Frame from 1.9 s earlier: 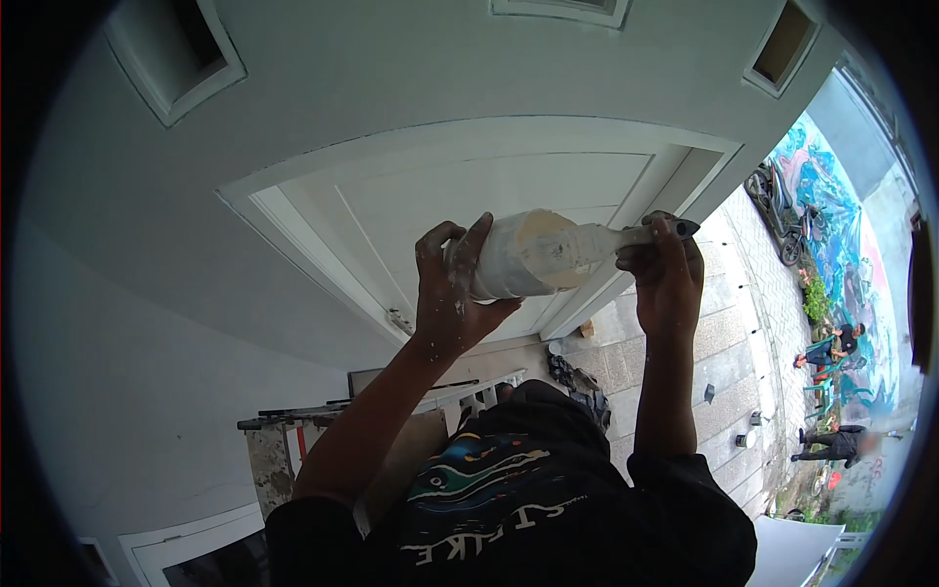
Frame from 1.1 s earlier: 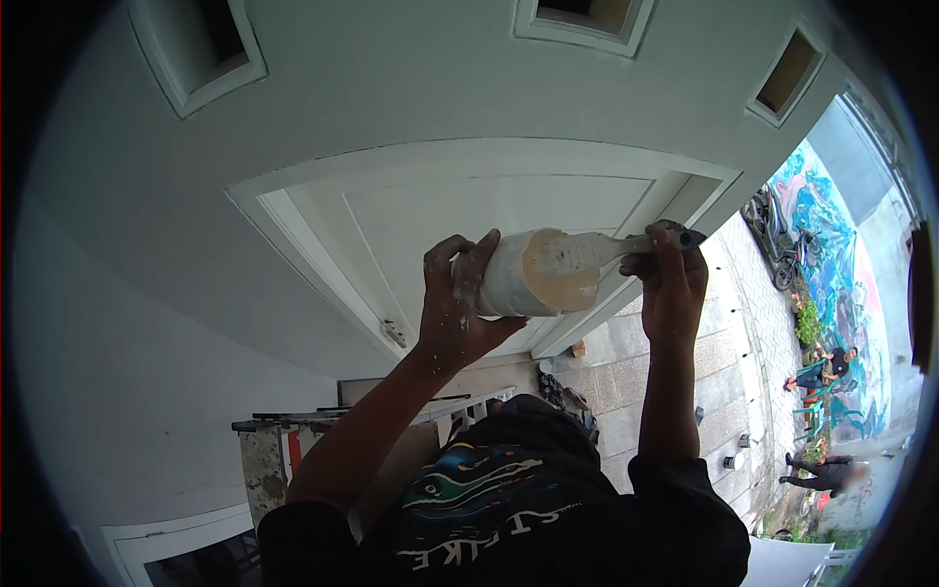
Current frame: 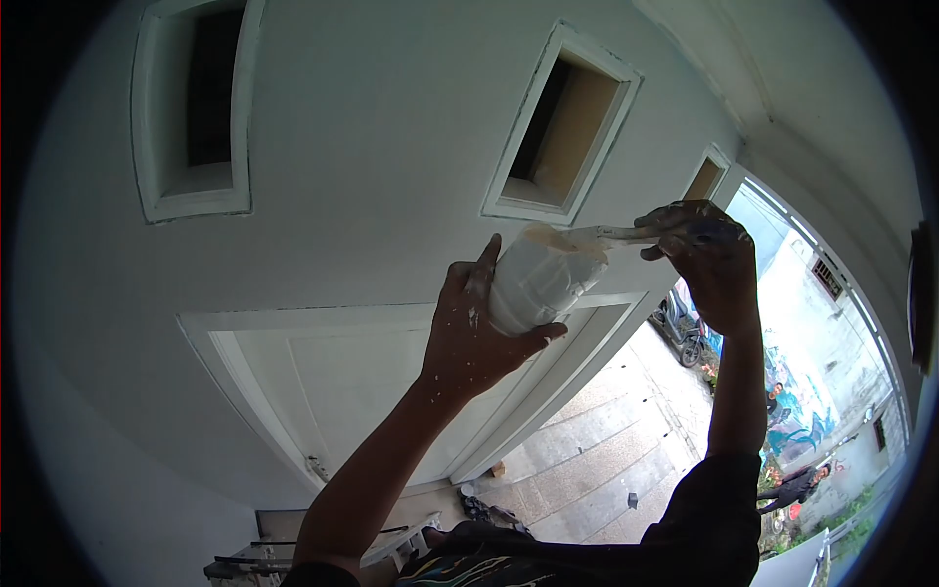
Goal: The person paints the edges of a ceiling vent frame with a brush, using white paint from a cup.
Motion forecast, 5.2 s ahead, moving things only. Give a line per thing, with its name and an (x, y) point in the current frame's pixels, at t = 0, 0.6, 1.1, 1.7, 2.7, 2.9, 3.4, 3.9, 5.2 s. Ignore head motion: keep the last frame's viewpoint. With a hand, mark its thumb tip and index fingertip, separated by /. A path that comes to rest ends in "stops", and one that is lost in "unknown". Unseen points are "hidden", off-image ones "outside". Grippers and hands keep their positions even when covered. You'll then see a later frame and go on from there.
white plastic paint cup: (543, 279) (556, 322) (565, 330) (574, 340) (567, 342) (566, 344) (570, 347) (571, 344) (579, 348)
paint-covered flat paintbrush: (634, 233) (541, 177) (528, 178) (531, 175) (555, 175) (550, 187) (555, 191) (535, 149) (552, 163)
left hand: (559, 339)/(490, 240) (560, 377)/(508, 281) (561, 389)/(521, 289) (568, 395)/(533, 298) (557, 397)/(525, 296) (559, 400)/(528, 298) (563, 403)/(532, 300) (564, 404)/(533, 301) (567, 406)/(545, 299)
right hand: (666, 237)/(653, 228) (548, 180)/(534, 175) (533, 185)/(530, 180) (534, 182)/(533, 176) (562, 188)/(558, 178) (557, 200)/(551, 192) (557, 205)/(555, 198) (543, 165)/(543, 160) (555, 176)/(551, 166)

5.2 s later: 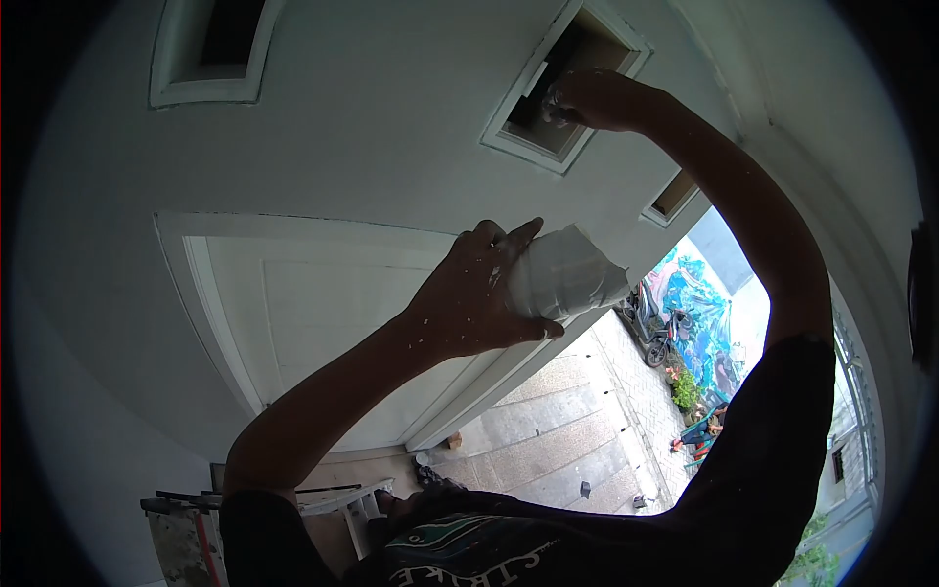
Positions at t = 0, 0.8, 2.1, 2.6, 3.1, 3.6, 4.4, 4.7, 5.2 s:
white plastic paint cup: (566, 274) (561, 267) (578, 284) (586, 284) (579, 286) (573, 278) (582, 292) (576, 288) (574, 291)
paint-covered flat paintbrush: (556, 107) (569, 106) (600, 101) (562, 76) (560, 65) (560, 56) (565, 79) (584, 72) (634, 59)
left hand: (548, 338)/(537, 219) (547, 334)/(527, 212) (561, 352)/(544, 229) (564, 355)/(551, 232) (561, 353)/(549, 230) (557, 346)/(539, 221) (565, 359)/(556, 235) (559, 357)/(548, 233) (559, 358)/(556, 237)
right hand: (558, 119)/(554, 110) (571, 121)/(568, 115) (601, 110)/(593, 99) (567, 82)/(563, 79) (564, 77)/(562, 75) (567, 67)/(568, 66) (571, 88)/(567, 84) (599, 83)/(592, 80) (649, 71)/(643, 60)

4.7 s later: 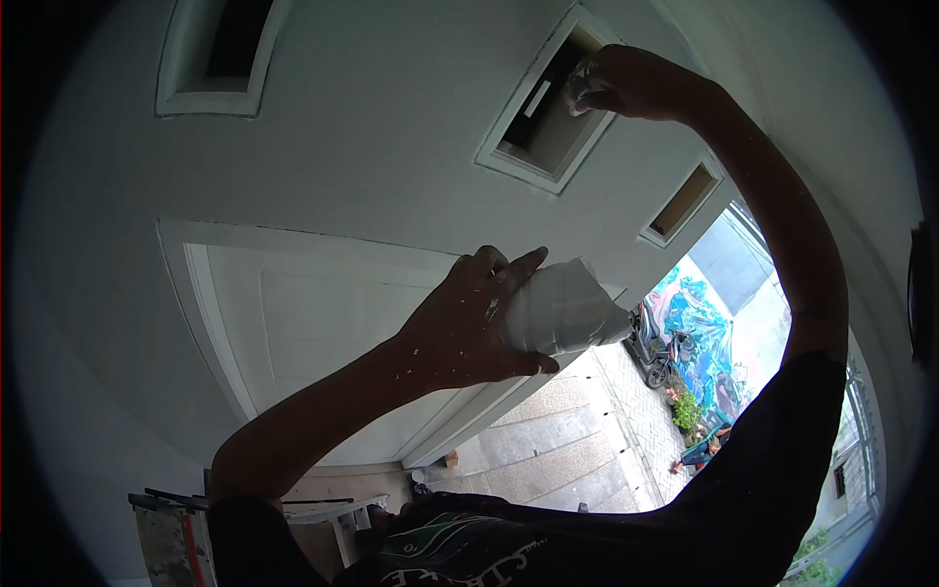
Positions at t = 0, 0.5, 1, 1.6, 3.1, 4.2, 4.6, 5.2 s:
white plastic paint cup: (565, 308) (563, 311) (596, 345) (444, 390) (442, 397) (430, 380) (424, 382) (426, 403)
paint-covered flat paintbrush: (578, 91) (628, 77) (659, 203) (609, 146) (602, 131) (617, 167) (525, 343) (505, 400)
left hand: (546, 377)/(537, 253) (547, 378)/(545, 257) (581, 410)/(570, 282) (436, 444)/(413, 341) (438, 454)/(408, 356) (429, 429)/(396, 341) (418, 422)/(389, 333) (420, 428)/(416, 357)
right hand: (592, 101)/(586, 98) (642, 88)/(637, 77) (665, 202)/(672, 211) (602, 142)/(613, 144) (597, 119)/(606, 117) (652, 168)/(652, 179) (564, 387)/(566, 322) (510, 425)/(501, 397)

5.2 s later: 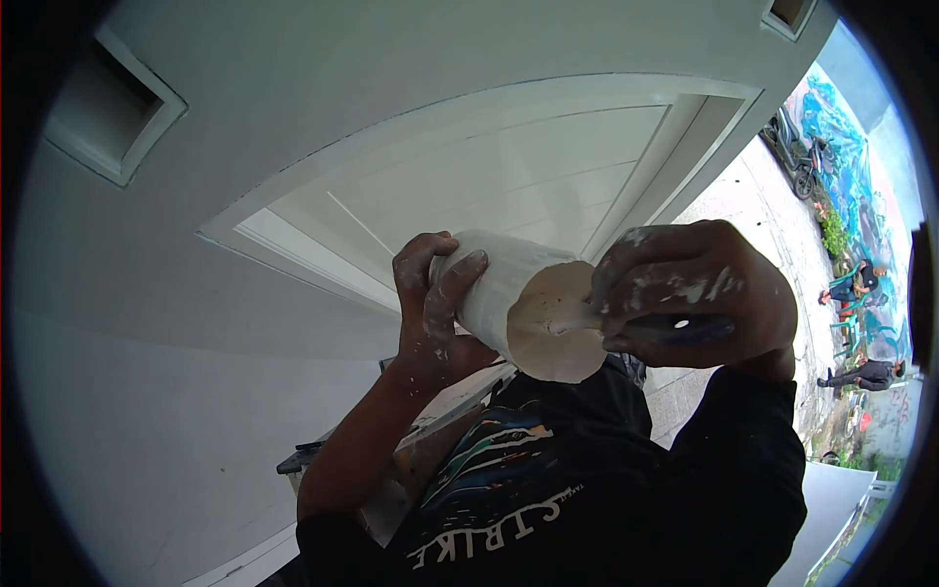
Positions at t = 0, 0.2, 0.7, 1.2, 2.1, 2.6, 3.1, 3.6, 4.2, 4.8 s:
white plastic paint cup: (525, 305) (529, 304) (521, 274) (518, 258) (505, 257) stops
paint-covered flat paintbrush: (616, 320) (620, 307) (625, 244) (618, 236) outside hidden hidden hidden hidden hidden
left hand: (530, 328)/(489, 258) (532, 328)/(492, 261) (517, 308)/(456, 231) (511, 306)/(461, 225) (527, 318)/(430, 226) (522, 323)/(441, 228) stops
right hand: (625, 356)/(608, 321) (630, 345)/(613, 308) (658, 234)/(657, 220) (668, 207)/(656, 206) (756, 35)/(769, 9) unknown

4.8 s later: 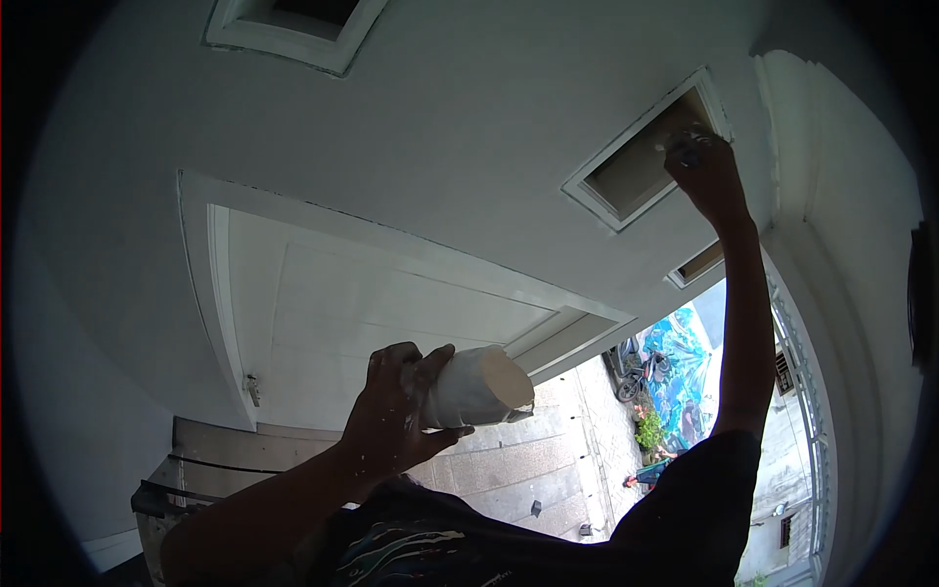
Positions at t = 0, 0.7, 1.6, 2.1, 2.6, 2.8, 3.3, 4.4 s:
paint-covered flat paintbrush: (681, 150) (681, 188) (683, 141) (696, 142) (706, 141) (687, 145) (711, 159) (678, 172)
right hand: (673, 157)/(679, 152) (659, 208)/(665, 198) (680, 150)/(686, 144) (679, 152)/(688, 145) (691, 150)/(695, 147) (680, 150)/(687, 144) (697, 162)/(702, 159) (673, 177)/(677, 170)

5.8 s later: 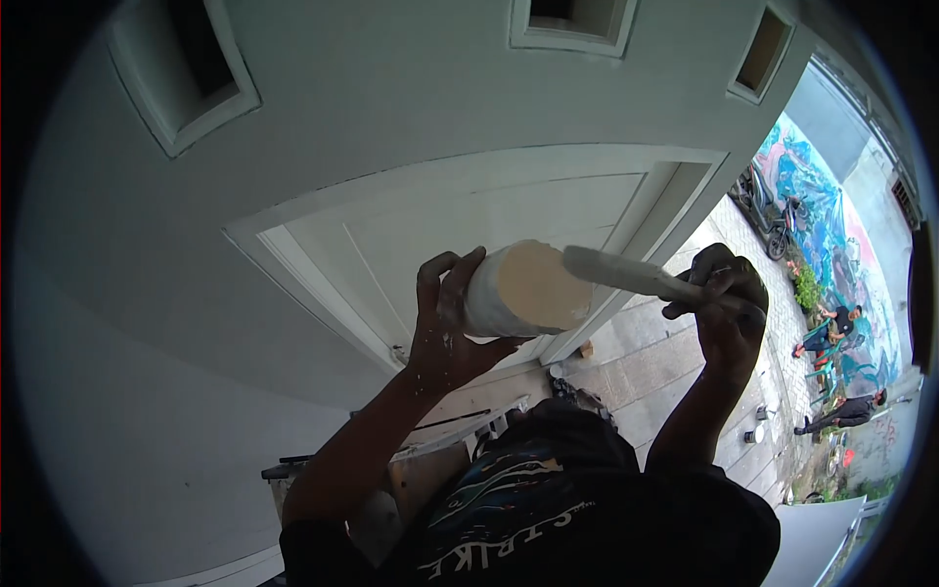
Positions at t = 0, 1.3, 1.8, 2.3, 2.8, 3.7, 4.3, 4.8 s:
white plastic paint cup: (527, 291) (534, 322) (532, 318) (534, 319) (523, 290) (516, 278) stops
paint-covered flat paintbrush: (657, 282) (615, 306) (618, 312) (616, 319) (600, 281) (605, 263) (632, 249) outside
left hand: (526, 338)/(479, 252) (525, 350)/(511, 273) (522, 345)/(509, 273) (524, 346)/(513, 275) (523, 330)/(487, 252) (524, 325)/(465, 243) (521, 330)/(460, 246) (521, 329)/(457, 248)
right hand: (702, 311)/(704, 284) (614, 322)/(619, 303) (623, 331)/(625, 315) (619, 334)/(625, 303) (639, 265)/(635, 264) (657, 265)/(646, 254) (699, 261)/(688, 239) outside

